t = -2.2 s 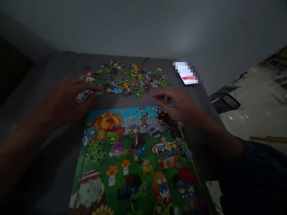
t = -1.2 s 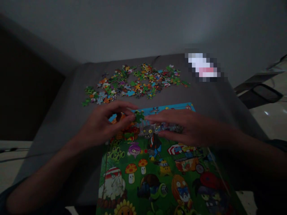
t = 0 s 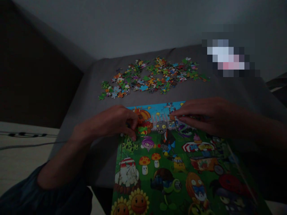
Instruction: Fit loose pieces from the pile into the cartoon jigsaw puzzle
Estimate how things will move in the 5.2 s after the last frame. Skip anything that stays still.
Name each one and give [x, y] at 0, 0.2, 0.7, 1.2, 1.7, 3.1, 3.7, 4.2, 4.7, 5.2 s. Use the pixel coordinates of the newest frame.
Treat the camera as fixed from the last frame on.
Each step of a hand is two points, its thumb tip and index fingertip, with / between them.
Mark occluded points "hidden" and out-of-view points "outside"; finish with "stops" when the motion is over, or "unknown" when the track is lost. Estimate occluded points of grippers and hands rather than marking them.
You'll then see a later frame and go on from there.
green jigsaw piece: [134, 138] [131, 137] [131, 138] [130, 138] stops
gray-blue jigsaw piece: hidden hidden hidden hidden hidden hidden [111, 91] [129, 107] hidden hidden
left hand: [137, 138]/[130, 132] [136, 136]/[129, 131] [140, 136]/[127, 132] [138, 138]/[129, 132] [137, 139]/[128, 133] [117, 91]/[117, 86] [121, 95]/[118, 86] [135, 123]/[140, 104] [136, 140]/[150, 104] [136, 138]/[150, 103]

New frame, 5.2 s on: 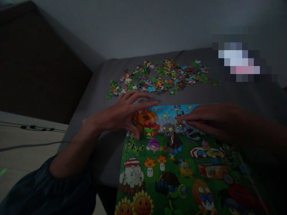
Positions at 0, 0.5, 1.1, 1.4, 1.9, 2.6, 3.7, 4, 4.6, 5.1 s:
orange jigsaw piece: hidden hidden hidden hidden hidden hidden [127, 94] [129, 94] [137, 127] [144, 125]
left hand: [143, 139]/[159, 104] [146, 135]/[161, 106] [149, 138]/[164, 110] [147, 139]/[162, 110] [148, 134]/[160, 110] [149, 133]/[160, 111] [133, 97]/[131, 89] [135, 96]/[133, 91] [135, 129]/[136, 132] [136, 121]/[150, 132]

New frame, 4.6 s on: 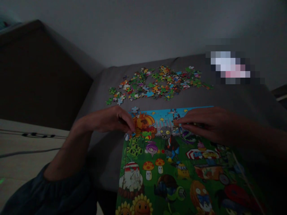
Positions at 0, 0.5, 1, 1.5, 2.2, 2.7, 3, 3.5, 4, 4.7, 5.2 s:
orange jigsaw piece: [136, 131] [142, 129] [142, 125] [141, 124] [138, 127] [139, 119] [137, 118] [136, 120] [135, 122] stops
left hand: [134, 133]/[135, 136] [135, 126]/[148, 136] [140, 125]/[149, 129] [137, 124]/[148, 126] [136, 127]/[139, 131] [135, 117]/[139, 118] [135, 115]/[139, 115] [134, 121]/[138, 118] [136, 123]/[132, 117] [138, 117]/[137, 112] [134, 114]/[135, 111]

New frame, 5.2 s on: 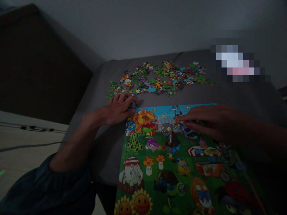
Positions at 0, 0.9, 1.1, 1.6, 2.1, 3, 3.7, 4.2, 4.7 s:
left hand: [134, 110]/[136, 106] [139, 125]/[140, 116] [135, 128]/[138, 122] [135, 128]/[134, 121] [139, 121]/[134, 115] [154, 125]/[150, 115] [152, 125]/[149, 118] [125, 94]/[126, 89] [124, 95]/[127, 90]
right hand: [188, 124]/[176, 124] [189, 124]/[177, 124] [188, 124]/[176, 124] [188, 124]/[176, 124] [188, 124]/[176, 124] [187, 124]/[176, 125] [187, 123]/[175, 124] [188, 117]/[178, 115] [185, 109]/[179, 107]

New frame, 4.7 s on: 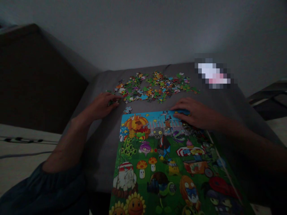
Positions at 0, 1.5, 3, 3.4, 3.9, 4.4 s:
gray-blue jigsaw piece: [128, 110] [127, 112] [136, 114] [149, 119] [168, 127] [168, 124]
left hand: [118, 103]/[122, 99] [125, 114]/[131, 109] [135, 117]/[138, 112] [146, 121]/[150, 116] [161, 130]/[168, 127] [153, 122]/[156, 116]
right hand: [173, 115]/[169, 112] [170, 122]/[164, 114] [170, 119]/[166, 117] [169, 119]/[165, 117] [169, 115]/[166, 113] [171, 118]/[168, 118]

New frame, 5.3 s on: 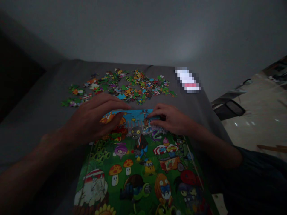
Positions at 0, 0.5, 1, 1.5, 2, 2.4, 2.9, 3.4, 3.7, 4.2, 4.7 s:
light blue jigsaw piece: [82, 105] [82, 105] [82, 106] [86, 102] [132, 117] [137, 120] [136, 123] [135, 124] [134, 126] stops
left hand: [121, 116]/[131, 110] [91, 91]/[93, 89] [84, 110]/[83, 102] [87, 101]/[83, 103] [129, 118]/[132, 110] [132, 123]/[138, 115] [119, 107]/[124, 99] [122, 113]/[128, 110] [124, 125]/[130, 124] [88, 93]/[93, 93] [92, 104]/[90, 105]
right hand: [150, 122]/[145, 121] [151, 114]/[147, 114] [154, 113]/[148, 114] [153, 114]/[148, 115] [142, 129]/[133, 112] [141, 127]/[136, 118] [140, 128]/[138, 121] [138, 130]/[135, 121] [138, 134]/[136, 130] [139, 133]/[136, 129] [144, 126]/[140, 128]

